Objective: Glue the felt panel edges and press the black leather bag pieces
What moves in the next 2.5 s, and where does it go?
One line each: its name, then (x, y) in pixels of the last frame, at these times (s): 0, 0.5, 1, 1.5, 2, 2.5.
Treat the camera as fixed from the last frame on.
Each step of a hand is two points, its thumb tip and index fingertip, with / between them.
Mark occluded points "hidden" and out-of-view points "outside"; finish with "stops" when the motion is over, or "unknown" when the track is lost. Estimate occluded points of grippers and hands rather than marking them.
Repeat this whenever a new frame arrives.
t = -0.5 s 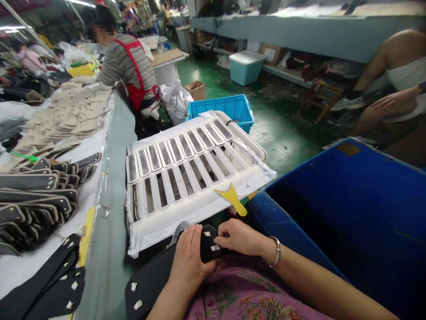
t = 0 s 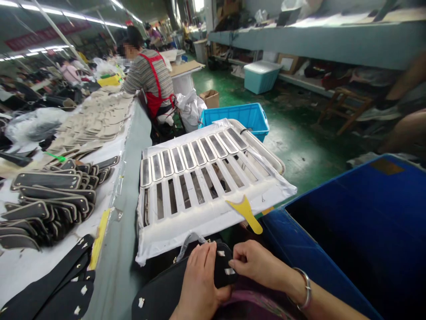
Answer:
black leather bag panel with white tabs: (184, 284) (183, 278) (181, 284) (181, 283) (173, 285) (173, 289)
left hand: (220, 276)/(216, 245) (223, 273)/(215, 243) (219, 295)/(216, 273) (178, 312)/(169, 287) (158, 319)/(146, 274) outside/(124, 283)
right hand: (231, 262)/(240, 268) (230, 258)/(239, 265) (226, 259)/(239, 261) (207, 300)/(186, 254) (194, 297)/(181, 263) (176, 319)/(155, 276)

